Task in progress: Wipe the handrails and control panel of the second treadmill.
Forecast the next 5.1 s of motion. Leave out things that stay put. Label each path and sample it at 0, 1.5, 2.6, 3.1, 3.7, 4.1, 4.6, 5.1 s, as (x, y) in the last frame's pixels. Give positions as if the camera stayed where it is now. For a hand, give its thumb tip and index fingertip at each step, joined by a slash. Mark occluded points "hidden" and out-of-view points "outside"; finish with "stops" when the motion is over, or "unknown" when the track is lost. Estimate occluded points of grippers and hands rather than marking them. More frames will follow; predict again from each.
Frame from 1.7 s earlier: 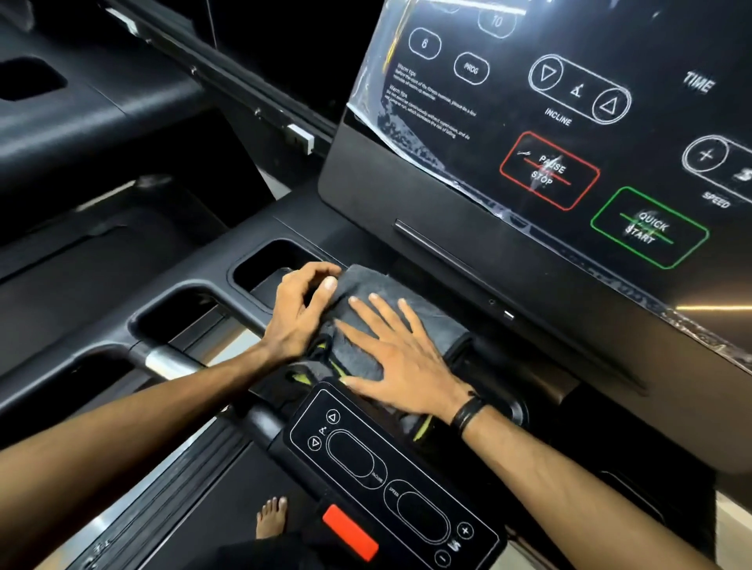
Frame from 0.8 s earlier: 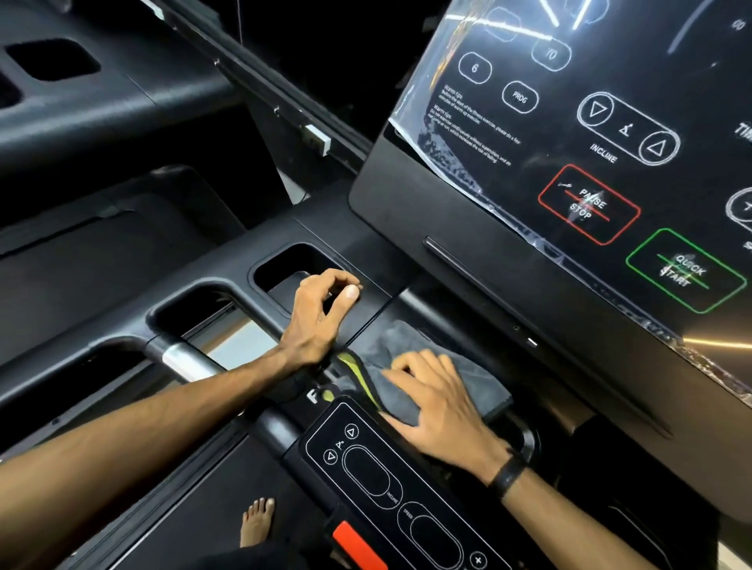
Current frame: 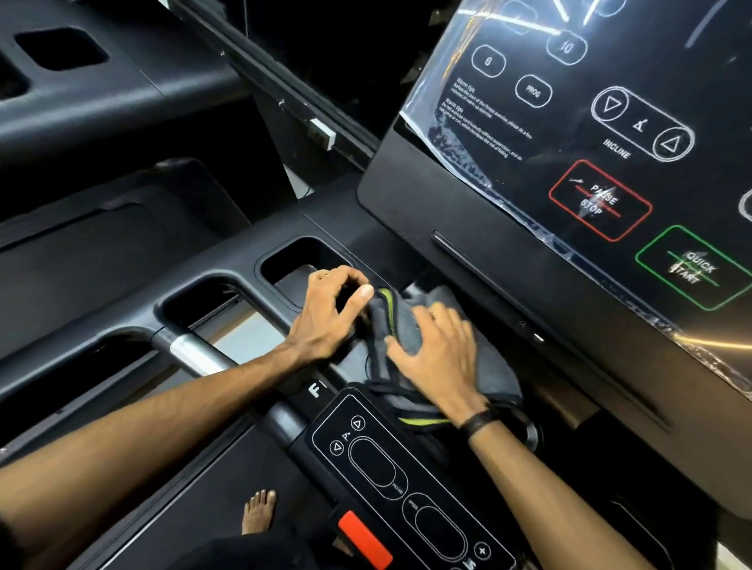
gray cleaning cloth with yellow-green underside: (435, 355) (437, 346) (442, 387) (446, 376) (446, 388) (466, 399) (491, 445) (548, 507)
left hand: (366, 282)/(367, 289) (346, 279)/(356, 270) (382, 308)/(374, 313) (379, 306)/(376, 308) (380, 309)/(381, 305) (398, 341)/(398, 322) (404, 338)/(402, 329) (400, 333)/(403, 326)
right hand: (386, 345)/(411, 333) (395, 337)/(408, 331) (399, 393)/(414, 378) (407, 353)/(423, 348) (395, 374)/(416, 367) (430, 380)/(449, 377) (458, 442)/(476, 439) (499, 484)/(512, 477)

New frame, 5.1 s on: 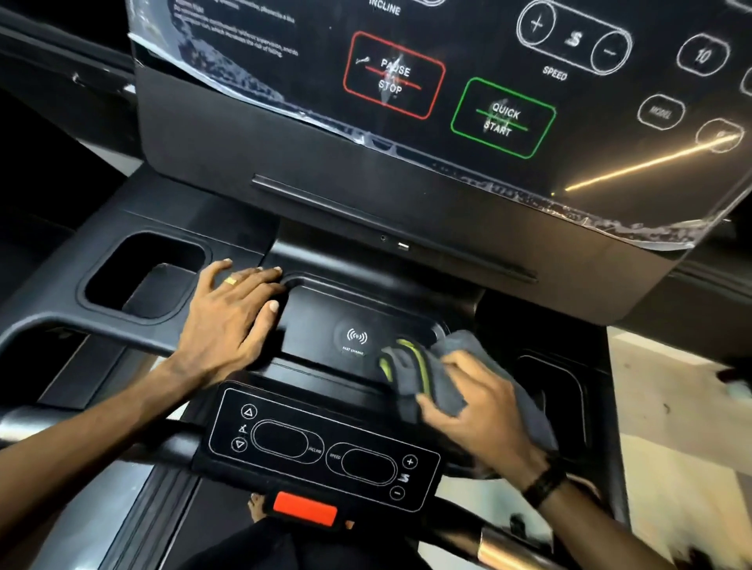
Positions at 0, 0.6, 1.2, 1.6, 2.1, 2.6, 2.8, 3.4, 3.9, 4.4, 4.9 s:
gray cleaning cloth with yellow-green underside: (464, 390) (493, 354) (455, 353) (464, 339) (398, 328) (311, 315) (300, 314) (225, 323) (196, 281) (184, 291) (65, 280)
left hand: (273, 298)/(281, 287) (278, 301)/(282, 287) (277, 303)/(280, 289) (277, 303)/(282, 291) (262, 295)/(256, 289) (45, 330)/(48, 323) (34, 316)/(40, 309) outside/(13, 275) outside outside/(0, 268) outside
right hand: (419, 392)/(431, 379) (466, 328)/(484, 318) (415, 334)/(436, 328) (434, 311)/(458, 305) (339, 321)/(362, 303) (254, 329)/(273, 304) (245, 319)/(266, 295) (189, 348)/(186, 312) (144, 292)/(166, 273) (121, 300)/(142, 275) outside/(6, 267)

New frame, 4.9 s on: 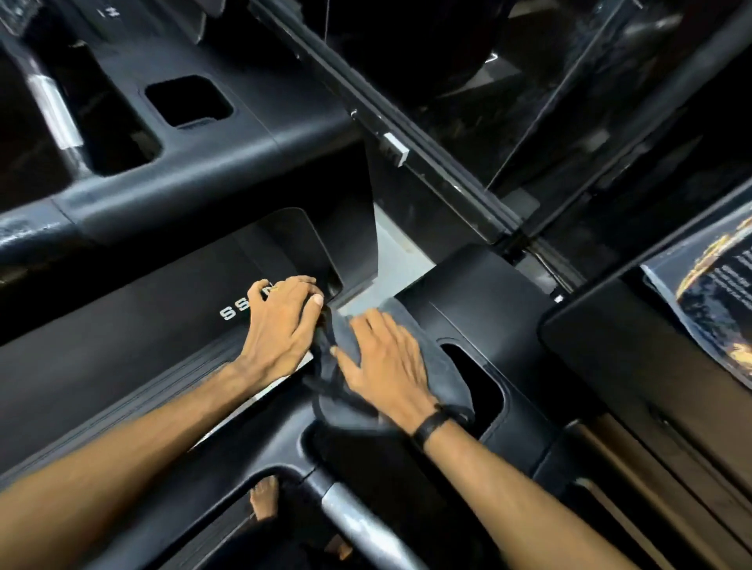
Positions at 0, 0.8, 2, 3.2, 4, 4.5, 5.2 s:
gray cleaning cloth with yellow-green underside: (390, 367) (385, 360) (408, 344) (447, 320) (519, 355) (511, 376) (451, 408)
left hand: (313, 293)/(319, 300) (305, 294)/(319, 301) (324, 303)/(320, 283) (339, 281)/(337, 263) (387, 298)/(387, 279) (396, 309)/(399, 291) (392, 317)/(393, 296)
right hand: (337, 344)/(355, 331) (347, 323)/(367, 317) (387, 312)/(407, 306) (421, 287)/(435, 274) (507, 341)/(532, 322) (501, 342)/(527, 323) (397, 369)/(423, 397)

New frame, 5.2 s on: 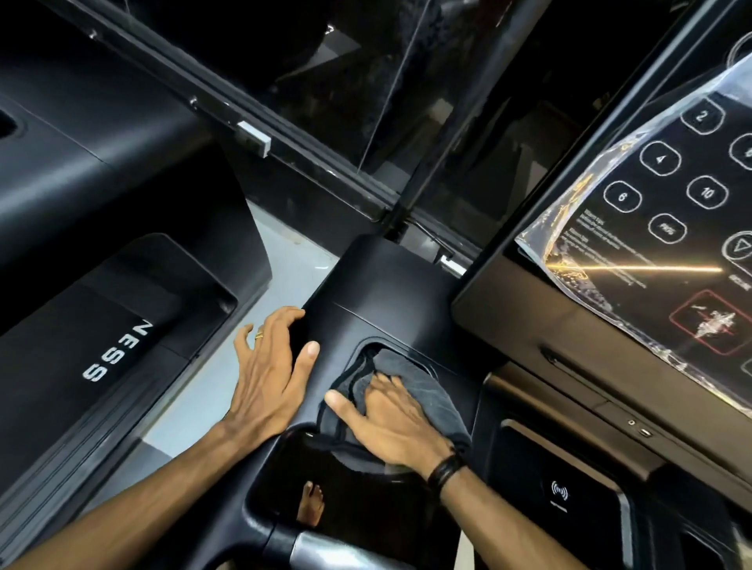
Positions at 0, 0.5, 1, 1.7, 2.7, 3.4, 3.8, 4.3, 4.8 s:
gray cleaning cloth with yellow-green underside: (391, 405) (388, 426) (393, 420) (330, 296) (284, 373) (292, 346) (257, 447) (204, 494) (245, 422)
left hand: (311, 339)/(305, 314) (310, 339)/(302, 314) (300, 335)/(294, 313) (201, 322)/(202, 300) (140, 375)/(144, 389) (125, 417)/(130, 397) (84, 423)/(96, 406) (104, 410)/(117, 408) (125, 420)/(137, 412)
right hand: (330, 389)/(361, 402) (324, 402)/(366, 419) (350, 359)/(368, 393) (277, 309)/(306, 298) (244, 393)/(262, 362) (226, 385)/(259, 363) (230, 462)/(227, 415) (143, 564)/(161, 500) (183, 458)/(213, 430)

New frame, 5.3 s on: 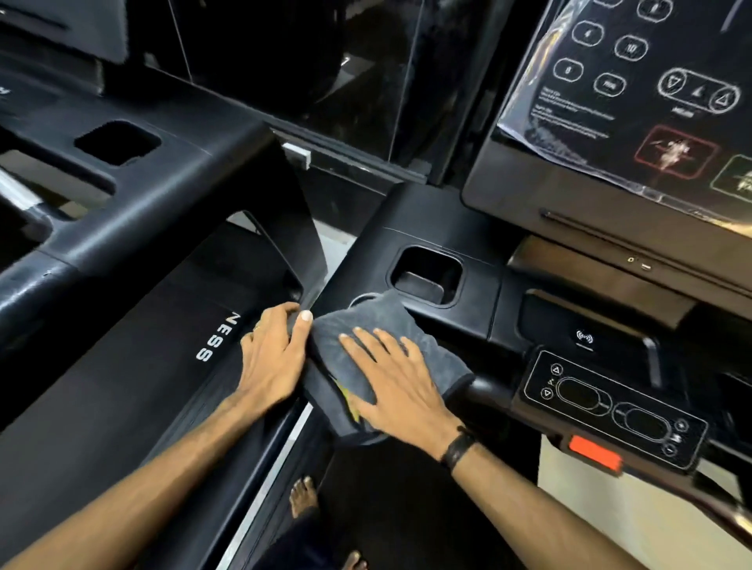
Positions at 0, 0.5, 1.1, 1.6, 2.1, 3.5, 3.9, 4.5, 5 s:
gray cleaning cloth with yellow-green underside: (378, 367) (375, 367) (385, 365) (394, 361) (409, 367) (449, 374) (430, 381) (439, 384) (424, 375)
left hand: (303, 312)/(298, 305) (312, 290)/(311, 290) (316, 291)/(328, 302) (326, 298)/(324, 309) (338, 291)/(321, 328) (337, 294)/(329, 328) (339, 294)/(331, 327) (340, 297)/(332, 319) (341, 293)/(329, 333)
right hand: (347, 397)/(346, 338) (341, 387)/(364, 357) (344, 382)/(363, 351) (356, 378)/(370, 348) (389, 388)/(395, 360) (418, 397)/(434, 361) (406, 404)/(423, 373) (421, 410)/(425, 358) (403, 401)/(410, 354)

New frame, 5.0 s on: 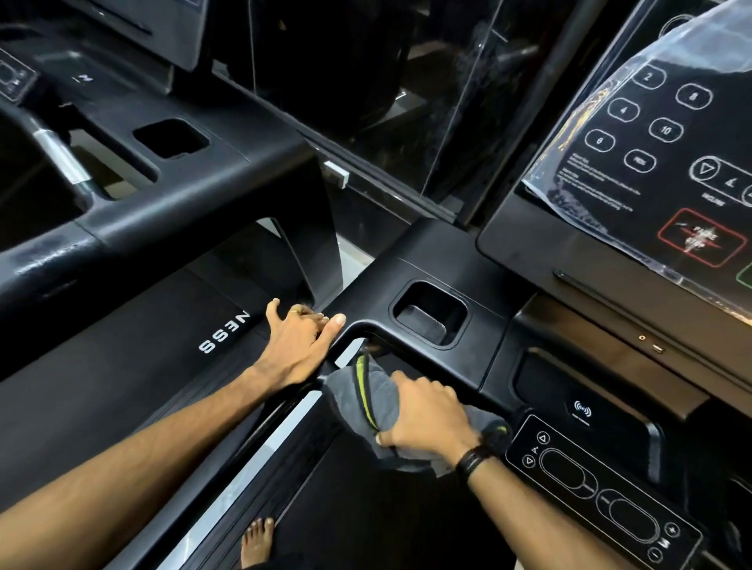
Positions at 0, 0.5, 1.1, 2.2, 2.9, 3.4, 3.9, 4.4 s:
gray cleaning cloth with yellow-green underside: (405, 414) (370, 402) (368, 404) (408, 418) (499, 459) (627, 566) (710, 569) (507, 313)
left hand: (339, 315)/(321, 352) (348, 311)/(320, 350) (348, 314)/(322, 345) (412, 319)/(397, 331) (495, 337)/(481, 350) (550, 362)/(530, 373) (550, 372)/(531, 382) (412, 294)/(411, 305)
right hand: (379, 437)/(396, 389) (330, 425)/(349, 392) (342, 418)/(368, 383) (410, 442)/(412, 388) (482, 495)/(474, 438) outside/(619, 525) outside/(750, 552) (536, 346)/(524, 301)

